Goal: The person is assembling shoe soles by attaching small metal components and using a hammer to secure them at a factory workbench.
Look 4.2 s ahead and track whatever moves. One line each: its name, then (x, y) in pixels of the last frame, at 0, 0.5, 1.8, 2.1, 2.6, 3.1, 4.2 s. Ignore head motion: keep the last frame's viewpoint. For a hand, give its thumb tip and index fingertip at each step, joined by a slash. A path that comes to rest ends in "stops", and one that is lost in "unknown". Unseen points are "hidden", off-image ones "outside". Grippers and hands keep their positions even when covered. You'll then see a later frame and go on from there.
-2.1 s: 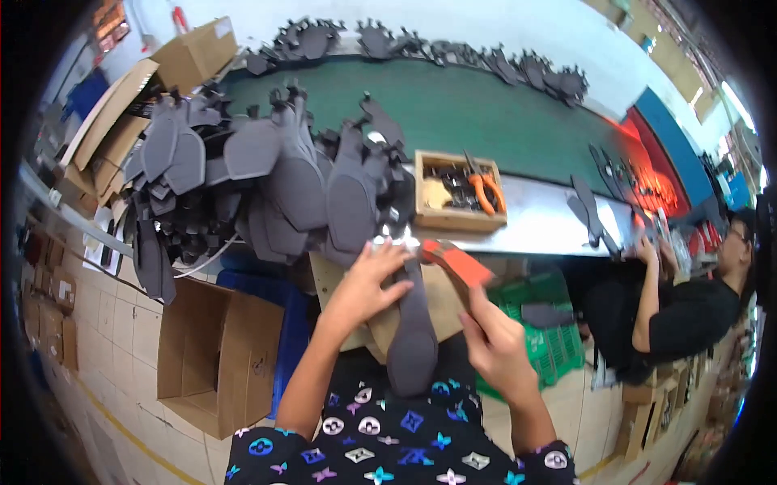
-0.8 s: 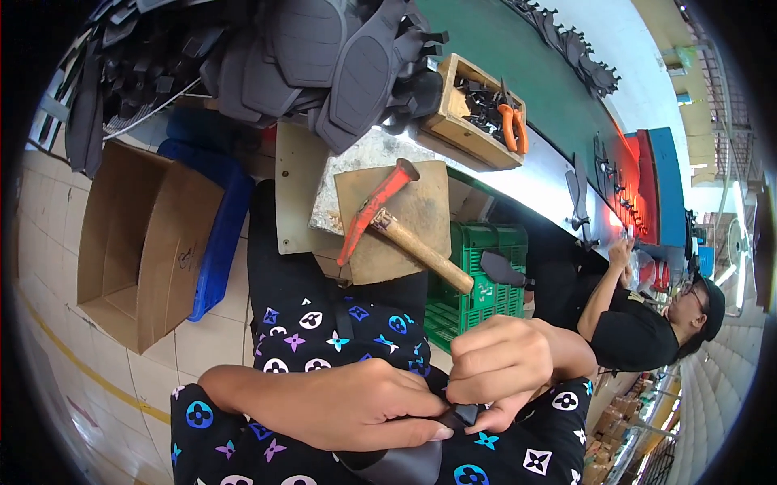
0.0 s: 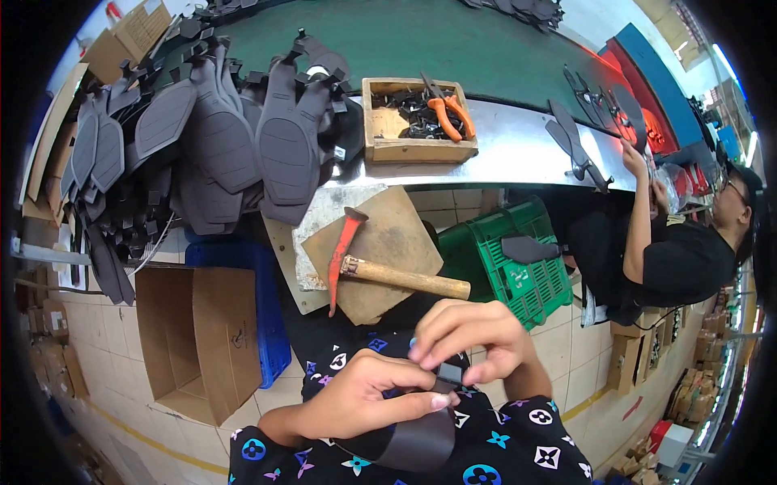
red-headed hammer with wooden handle: (374, 272) (374, 272) hidden (395, 268) (540, 274) (520, 212) (406, 173)
dark gray heeled shoe sole: (419, 432) (409, 470) (279, 116) stops
dark gray heeled shoe sole: (630, 118) (630, 118) (368, 273) (342, 311) (357, 271) (357, 271) (361, 277)
small black heel tip with metal pin: hidden hidden hidden hidden hidden (406, 127) (363, 200)
left hand: (435, 404)/(445, 395) (450, 453)/(430, 446) (343, 274)/(320, 208) (312, 264)/(318, 241) (384, 119)/(386, 110) (398, 139)/(398, 132) (364, 213)/(359, 196)
right hand: (461, 392)/(428, 361) (474, 441)/(465, 415) (436, 353)/(393, 263) (428, 289)/(443, 278) (506, 269)/(498, 276) (477, 203)/(474, 185) (378, 205)/(376, 192)

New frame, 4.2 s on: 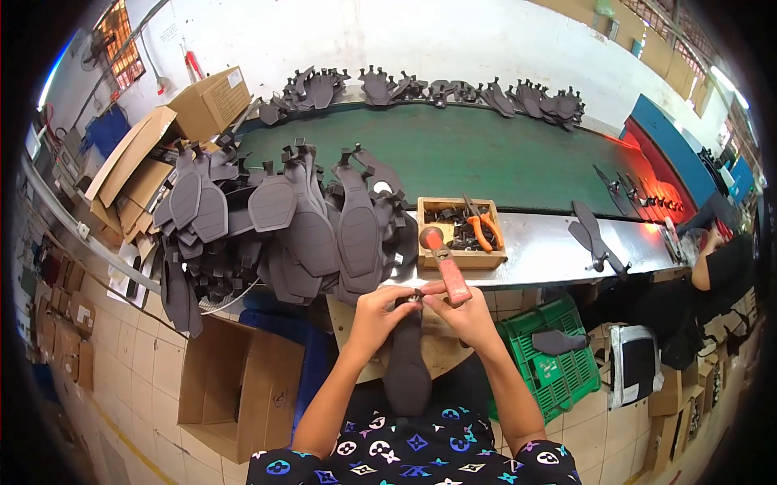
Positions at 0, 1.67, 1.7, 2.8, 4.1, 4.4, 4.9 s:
red-headed hammer with wooden handle: (449, 276) (467, 330) (483, 334) (473, 350) (456, 362) (553, 387) (528, 360)
dark gray heeled shoe sole: (407, 358) (416, 361) (416, 371) (432, 361) (321, 213) stops
dark gray heeled shoe sole: (589, 230) (589, 230) (589, 230) (589, 230) (376, 370) (409, 381) (412, 368)
small black heel tip with metal pin: (415, 296) (410, 306) (411, 316) (494, 295) hidden hidden hidden
left hand: (415, 306)/(412, 292) (406, 326)/(408, 293) (406, 331)/(409, 303) (419, 358)/(426, 321) (366, 319)/(363, 307) (411, 315)/(400, 284) (443, 237)/(442, 233)
right hand: (427, 300)/(426, 290) (437, 349)/(441, 328) (450, 351)/(456, 327) (554, 283)/(543, 277) (473, 378)/(481, 361) (528, 388)/(530, 383) (515, 357)/(516, 353)

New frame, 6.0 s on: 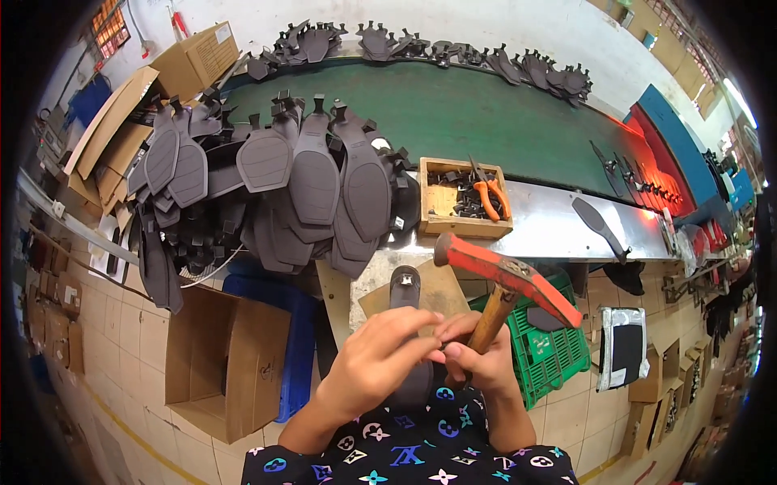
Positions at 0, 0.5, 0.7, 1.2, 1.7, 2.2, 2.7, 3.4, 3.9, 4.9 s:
red-headed hammer with wooden handle: (500, 301) (411, 262) (395, 281) (454, 295) (423, 303) (502, 306) (408, 330) (408, 330) (408, 330) (378, 344)
dark gray heeled shoe sole: (407, 333) (405, 344) (408, 348) (408, 347) (410, 345) (409, 358) (417, 461) (430, 470) (389, 416) (262, 398)
worn brown square pad: (425, 301) (425, 301) (425, 301) (425, 301) (425, 301) (425, 301) (425, 301) (425, 301) (425, 301) (407, 316)
small black heel tip with metal pin: (439, 346) (422, 315) (416, 305) (405, 284) (404, 293) (403, 304) (428, 409) (460, 417) (375, 354) hidden
left hand: (434, 355)/(427, 330) (406, 291)/(401, 274) (402, 294)/(396, 275) (400, 293)/(402, 276) (402, 296)/(374, 240) (401, 316)/(407, 297) (423, 434)/(435, 431) (446, 450)/(457, 443) (379, 375)/(395, 377) (310, 347)/(329, 363)
right hand: (448, 350)/(443, 334) (418, 287)/(419, 272) (417, 297)/(412, 278) (441, 327)/(444, 302) (433, 339)/(437, 305) (480, 337)/(486, 311) (434, 426)/(412, 399) (470, 436)/(445, 409) (465, 316)/(481, 274) (453, 316)/(470, 297)

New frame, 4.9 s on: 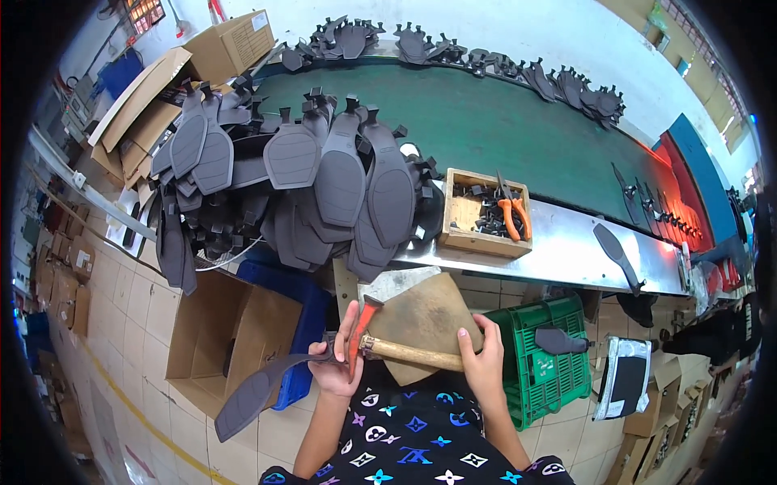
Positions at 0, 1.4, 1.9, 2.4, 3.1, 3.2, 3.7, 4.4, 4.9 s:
red-headed hammer with wooden handle: (386, 349) (504, 299) (451, 327) (563, 334) (526, 398) (520, 395) (527, 385) (539, 370) (523, 383)
dark gray heeled shoe sole: (265, 386) (406, 363) (429, 343) hidden hidden hidden hidden hidden (348, 175)
dark gray heeled shoe sole: hidden hidden hidden hidden hidden hidden hidden (548, 107) (400, 353)
worn brown square pad: (419, 325) (418, 307) stops
left hand: (319, 343)/(335, 361) (388, 299)/(393, 286) (404, 306)/(403, 286) (328, 109)/(319, 73) (369, 111)/(359, 97) (359, 107)/(346, 85) (332, 106)/(321, 105) (547, 59)/(532, 53) (424, 277)/(422, 251)
right hand: (465, 330)/(483, 313) (479, 339)/(479, 322) (461, 361)/(464, 345) (541, 357)/(534, 350) (498, 411)/(497, 409) (492, 418)/(488, 420) (508, 388)/(501, 395) (515, 374)/(512, 384) (499, 379)/(494, 389)

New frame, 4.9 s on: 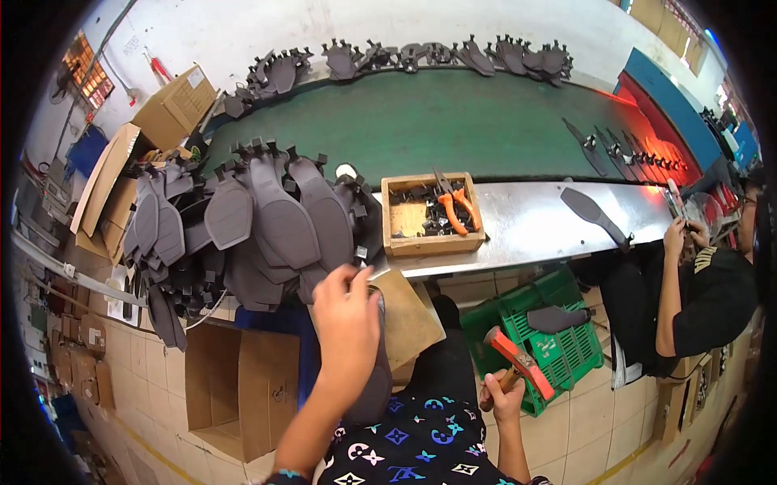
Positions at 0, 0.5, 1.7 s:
red-headed hammer with wooden handle: (514, 373) (523, 329) (501, 345)
left hand: (371, 294)/(361, 269) (403, 227)/(404, 219) (400, 382)/(371, 352)
right hand: (488, 374)/(486, 384) (494, 340)/(488, 333) (422, 379)/(421, 346)

